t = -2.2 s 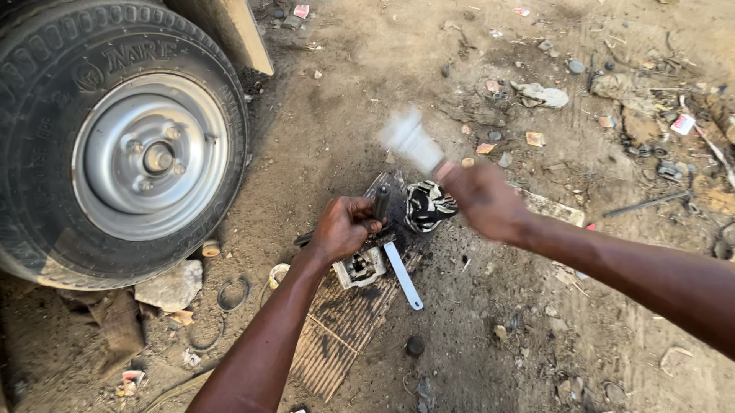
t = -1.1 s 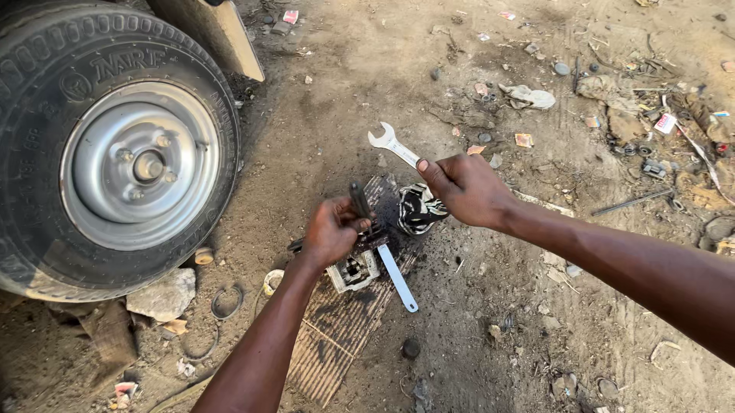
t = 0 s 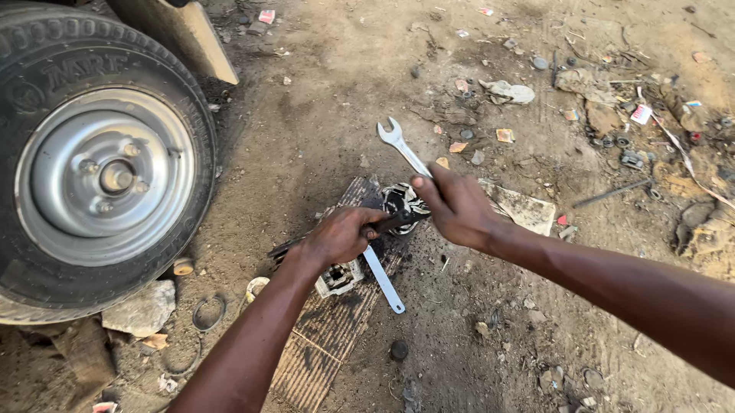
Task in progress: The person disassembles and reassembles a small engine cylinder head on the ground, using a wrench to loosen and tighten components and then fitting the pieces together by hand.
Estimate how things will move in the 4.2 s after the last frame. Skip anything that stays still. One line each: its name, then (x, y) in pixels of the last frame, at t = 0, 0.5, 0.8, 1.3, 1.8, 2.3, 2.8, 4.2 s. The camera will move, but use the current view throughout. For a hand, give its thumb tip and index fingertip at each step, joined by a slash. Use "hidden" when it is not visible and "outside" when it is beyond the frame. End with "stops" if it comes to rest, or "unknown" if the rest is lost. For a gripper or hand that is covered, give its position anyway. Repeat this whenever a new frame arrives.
silver open-ended wrench: (421, 169) (467, 217) (477, 210) (458, 216) (415, 242) (419, 245) (416, 253) (392, 224)
left hand: (359, 240)/(387, 219) (372, 238)/(386, 237) (373, 236)/(381, 237) (368, 234)/(383, 234) (371, 232)/(380, 233) (369, 234)/(385, 238) (366, 239)/(385, 231) (352, 275)/(358, 205)
right hand: (418, 178)/(424, 197) (476, 217)/(456, 250) (478, 220)/(457, 244) (464, 223)/(441, 250) (410, 246)/(414, 266) (412, 257)/(420, 288) (406, 267)/(419, 293) (376, 239)/(376, 251)

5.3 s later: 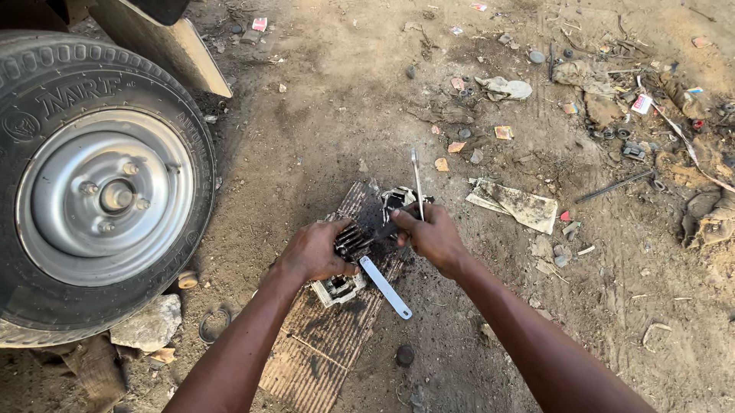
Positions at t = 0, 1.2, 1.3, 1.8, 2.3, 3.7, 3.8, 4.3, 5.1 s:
silver open-ended wrench: (420, 201) (393, 209) (381, 205) (402, 200) (379, 213) (369, 212) (370, 212) (335, 223) (361, 238)
black-handled screwdriver: (390, 227) (382, 235) (382, 234) (386, 227) (375, 237) (362, 237) (362, 238) (379, 227) (403, 212)
left hand: (354, 275)/(346, 219) (346, 269)/(350, 229) (346, 265)/(344, 218) (343, 266)/(340, 216) (346, 271)/(344, 222) (341, 264)/(343, 230) (341, 266)/(337, 224) (329, 242)/(333, 216) (351, 268)/(333, 214)
right hand: (399, 214)/(394, 224) (381, 225)/(396, 218) (396, 219)/(398, 217) (391, 214)/(390, 216) (371, 234)/(384, 233) (364, 233)/(377, 229) (366, 233)/(377, 225) (343, 248)/(355, 250) (396, 215)/(394, 217)

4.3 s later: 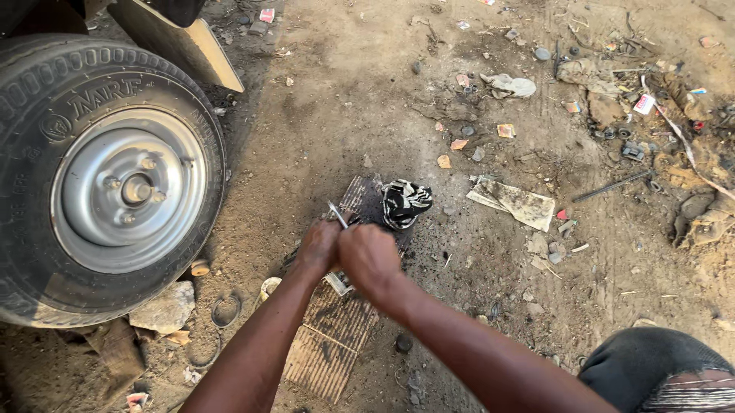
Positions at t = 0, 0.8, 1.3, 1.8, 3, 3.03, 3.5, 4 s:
silver open-ended wrench: (346, 225) (372, 247) stops
black-handled screwdriver: (387, 225) (410, 210) (384, 218) hidden (375, 230) (374, 229) hidden hidden
left hand: (336, 238)/(342, 212) (359, 265)/(342, 212) (357, 266)/(346, 216) (346, 261)/(345, 226) (352, 264)/(343, 217) (351, 264)/(343, 218) (338, 261)/(344, 235) (345, 252)/(344, 239)
right hand: (351, 246)/(363, 247) (404, 213)/(401, 215) (385, 216)/(383, 221) (371, 248)/(371, 257) (371, 225)/(377, 228) (370, 227)/(378, 230) (373, 243)/(374, 250) (384, 239)/(382, 248)

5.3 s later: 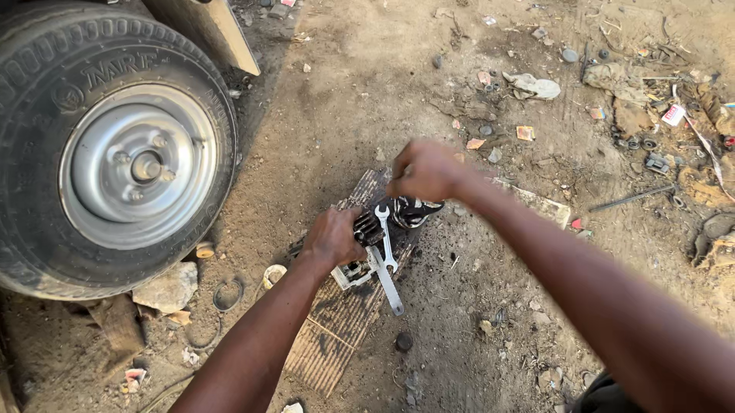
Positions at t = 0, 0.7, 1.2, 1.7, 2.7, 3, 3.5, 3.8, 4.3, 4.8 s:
black-handled screwdriver: (390, 189) (398, 199) (450, 222) (455, 236) (464, 206) (449, 192) (412, 212) (403, 205) (338, 252) (350, 234)
finned engine cylinder head: (356, 249) (354, 248) (346, 255) (332, 259) (366, 255) (367, 243) (357, 248) (350, 252) (329, 264) (334, 263)
left hand: (354, 253)/(356, 208) (347, 251)/(355, 207) (345, 229)/(352, 204) (378, 247)/(372, 232) (339, 260)/(349, 217) (344, 247)/(351, 209) (322, 275)/(319, 216) (343, 277)/(304, 229) (333, 298)/(303, 265) (303, 233)/(307, 240)
right hand: (396, 189)/(403, 190) (403, 210)/(411, 212) (448, 224)/(452, 221) (454, 238)/(456, 232) (447, 220)/(445, 211) (437, 197)/(440, 200) (417, 168)/(403, 184) (411, 169)/(409, 183) (356, 198)/(356, 214) (374, 190)/(373, 205)

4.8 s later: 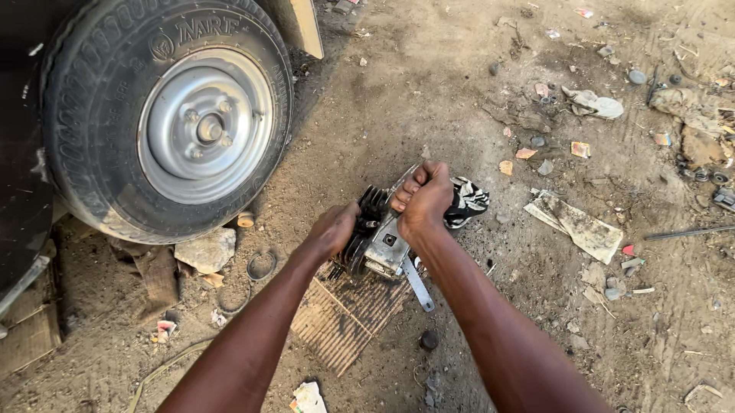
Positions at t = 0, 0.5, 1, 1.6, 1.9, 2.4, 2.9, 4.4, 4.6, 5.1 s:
black-handled screwdriver: (397, 210) (377, 229) (392, 212) (412, 192) (398, 209) (387, 221) hidden hidden hidden (391, 207)
left hand: (352, 204)/(352, 215) (363, 190)/(358, 222) (364, 192)/(355, 226) (363, 193)/(355, 233) (368, 190)/(356, 220) (366, 195)/(355, 226) (368, 189)/(355, 217) (361, 188)/(356, 225) (367, 191)/(359, 223) (351, 189)/(357, 234)
right hand: (427, 170)/(425, 184) (406, 175)/(397, 186) (413, 175)/(399, 188) (435, 136)/(421, 151) (434, 155)/(422, 166) (420, 158)/(409, 163) (416, 167)/(406, 176) (397, 149)/(384, 171) (399, 161)/(393, 178) (421, 160)/(409, 178)

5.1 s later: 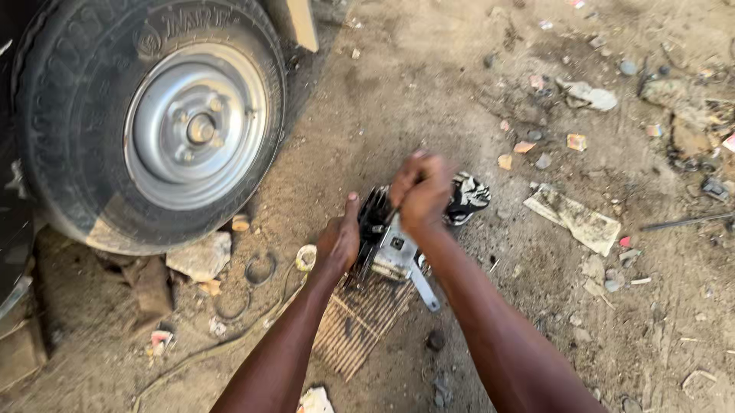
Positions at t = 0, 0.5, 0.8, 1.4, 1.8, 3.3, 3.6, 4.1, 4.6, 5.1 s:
black-handled screwdriver: (395, 209) (408, 204) (416, 201) (433, 195) (447, 187) (441, 214) (421, 207) (432, 217) (441, 226) hidden
finned engine cylinder head: (384, 239) (384, 239) (387, 240) (401, 244) (403, 240) (407, 240) (407, 245) (410, 249) stops
left hand: (350, 190)/(357, 237) (367, 195)/(366, 218) (365, 195)/(363, 224) (376, 200)/(371, 233) (374, 202)/(366, 230) (389, 202)/(370, 229) (390, 204)/(369, 230) (423, 222)/(407, 246) (420, 217)/(401, 249) (423, 211)/(397, 240)
right hand: (426, 160)/(413, 179) (388, 177)/(388, 198) (401, 184)/(397, 191) (448, 159)/(440, 181) (472, 151)/(465, 159) (430, 218)/(423, 216) (435, 228)/(418, 218) (444, 227)/(431, 232) (458, 225)/(450, 228) (469, 228)/(461, 238)

